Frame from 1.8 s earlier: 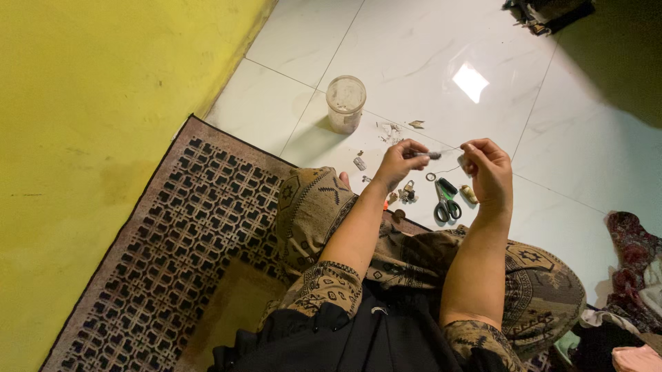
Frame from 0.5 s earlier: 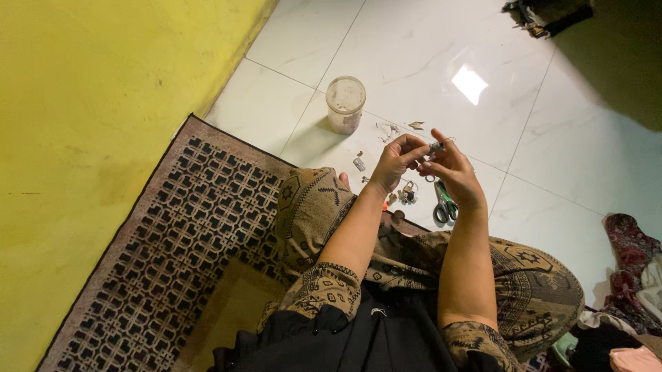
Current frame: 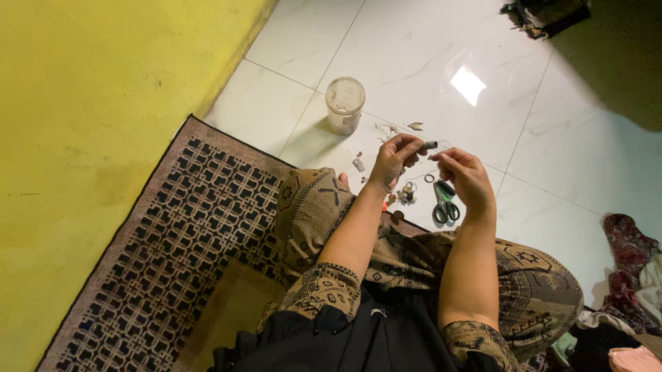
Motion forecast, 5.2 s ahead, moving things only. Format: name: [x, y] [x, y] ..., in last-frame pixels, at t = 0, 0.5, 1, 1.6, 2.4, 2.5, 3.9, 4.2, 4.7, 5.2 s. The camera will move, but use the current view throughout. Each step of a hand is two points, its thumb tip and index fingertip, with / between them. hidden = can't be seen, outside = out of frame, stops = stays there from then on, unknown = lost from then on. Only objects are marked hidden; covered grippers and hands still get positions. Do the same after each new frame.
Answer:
dark grey thread spool: [427, 146] [416, 136] [437, 169] [403, 133] [426, 146] [424, 143] [431, 149] [437, 152] [428, 145] [419, 142]
left hand: [419, 143]/[419, 144] [412, 139]/[410, 136] [435, 169]/[435, 165] [400, 135]/[398, 132] [424, 152]/[421, 145] [421, 148]/[418, 143] [425, 148]/[423, 147] [429, 150]/[429, 147] [421, 144]/[421, 142] [415, 141]/[413, 142]
right hand: [442, 157]/[436, 159] [443, 161]/[441, 161] [463, 152]/[463, 153] [451, 167]/[451, 168] [434, 161]/[432, 147] [435, 157]/[426, 155] [432, 165]/[446, 128] [432, 163]/[443, 127] [433, 159]/[427, 161] [445, 161]/[440, 162]

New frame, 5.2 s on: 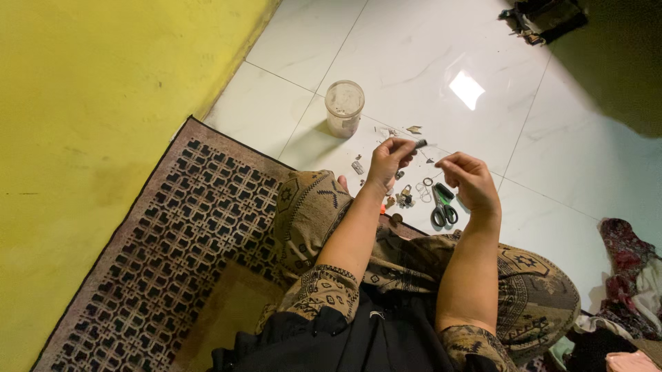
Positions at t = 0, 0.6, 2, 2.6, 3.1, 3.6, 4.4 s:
dark grey thread spool: [417, 145] [427, 165] [423, 153] [429, 164] [411, 137] [421, 161] [418, 140]
left hand: [413, 144]/[410, 145] [425, 162]/[422, 162] [416, 147]/[417, 149] [428, 165]/[422, 163] [403, 138]/[405, 137] [423, 161]/[419, 161] [413, 144]/[412, 139]
right hand: [443, 163]/[438, 164] [464, 151]/[460, 155] [424, 169]/[421, 168] [459, 151]/[454, 153] [438, 164]/[433, 168] [486, 149]/[479, 152] [483, 168]/[494, 146]

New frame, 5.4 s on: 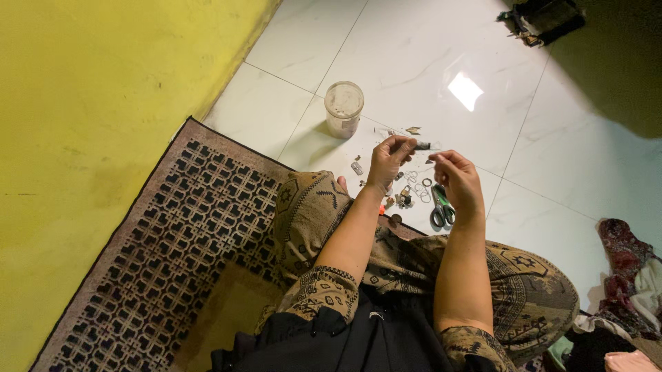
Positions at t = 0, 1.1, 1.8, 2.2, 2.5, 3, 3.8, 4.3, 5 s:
dark grey thread spool: [420, 147] [427, 166] [410, 138] [426, 152] [420, 145] [414, 154] [411, 139] [421, 146] [413, 146]
left hand: [414, 143]/[413, 145] [425, 162]/[423, 161] [403, 137]/[405, 135] [420, 149]/[422, 149] [413, 142]/[414, 142] [414, 151]/[411, 153] [409, 143]/[405, 134] [417, 149]/[417, 137] [411, 142]/[409, 142]
right hand: [438, 158]/[432, 161] [481, 149]/[478, 150] [447, 165]/[445, 163] [421, 169]/[426, 140] [434, 161]/[428, 162] [460, 150]/[454, 153] [444, 158]/[455, 140] [436, 153]/[430, 153] [443, 154]/[438, 158]

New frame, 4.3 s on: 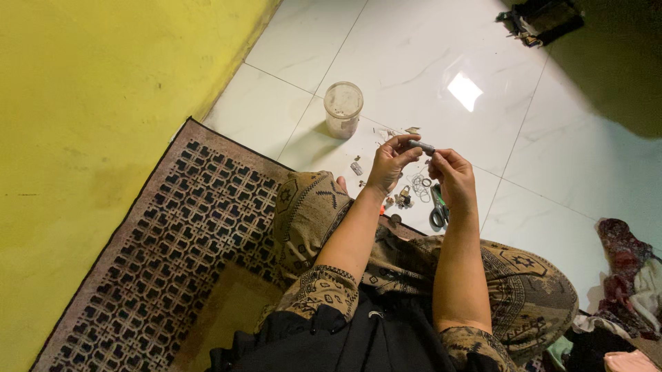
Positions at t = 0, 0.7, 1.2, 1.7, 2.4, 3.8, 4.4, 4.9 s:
dark grey thread spool: [422, 147] [413, 147] [411, 150] [412, 147] [376, 142] [365, 127] [418, 138] [392, 125]
left hand: [418, 150]/[418, 138] [412, 143]/[410, 143] [413, 143]/[407, 142] [418, 147]/[417, 142] [379, 135]/[382, 137] [376, 121]/[378, 119] [441, 136]/[446, 132] [409, 118]/[410, 122]
right hand: [437, 154]/[431, 154] [444, 155]/[439, 159] [446, 155]/[448, 147] [431, 156]/[429, 158] [458, 153]/[460, 159] outside [452, 134]/[448, 136] [446, 144]/[444, 147]

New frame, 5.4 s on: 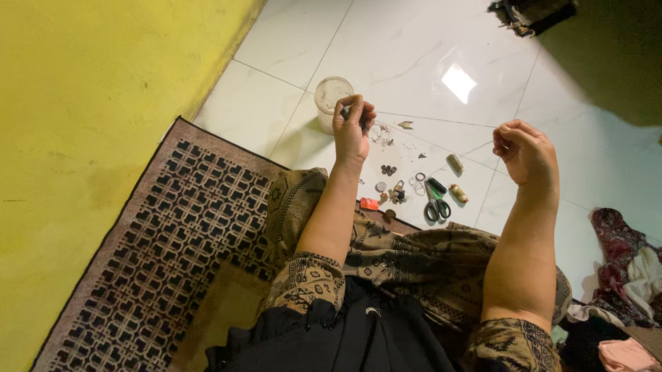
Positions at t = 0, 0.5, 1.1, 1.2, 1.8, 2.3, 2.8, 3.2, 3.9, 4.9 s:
dark grey thread spool: [348, 114] [349, 112] [329, 112] [334, 108] [387, 124] [355, 119] [394, 136] [405, 138] [358, 114] [412, 148]
left hand: [358, 98]/[359, 100] [365, 100]/[368, 100] [339, 96]/[338, 94] [347, 97]/[346, 95] [404, 120]/[405, 116] [367, 110]/[367, 105] [403, 133]/[400, 132] [424, 138]/[426, 133] [373, 107]/[373, 113] [430, 150]/[428, 148]
right hand: [505, 127]/[504, 131] [545, 117]/[541, 120] [556, 122]/[553, 130] [541, 128]/[543, 132] [419, 144]/[412, 145] [484, 131]/[482, 133] [441, 140]/[440, 142] [434, 141]/[434, 143] [482, 133]/[481, 136] [431, 146]/[431, 149]

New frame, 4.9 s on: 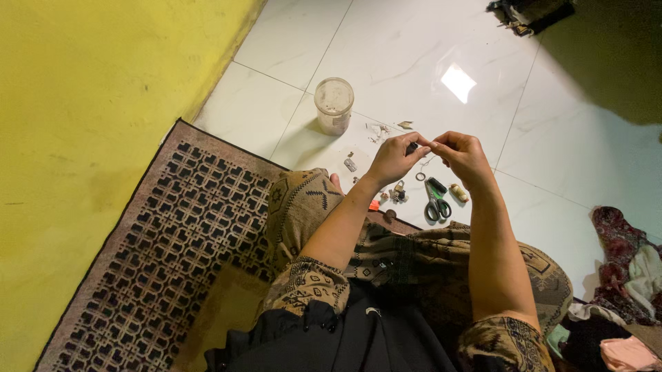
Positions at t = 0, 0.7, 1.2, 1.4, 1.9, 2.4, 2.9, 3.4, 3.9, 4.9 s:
dark grey thread spool: [412, 148] [366, 116] [341, 109] [361, 119] [412, 145] [380, 123] [383, 127] [405, 140] stops
left hand: [430, 149]/[427, 147] [380, 106]/[380, 111] [349, 98]/[351, 100] [362, 102]/[362, 94] [431, 146]/[433, 140] [398, 118]/[397, 125] [403, 124]/[399, 130] [421, 140]/[418, 143] stops
right hand: [430, 145]/[430, 148] [467, 131]/[465, 135] [481, 133]/[481, 136] [477, 132]/[477, 136] [433, 139]/[433, 143] [468, 133]/[466, 136] [534, 127]/[530, 126] [421, 143]/[421, 134] [440, 137]/[437, 138] [454, 132]/[458, 119]

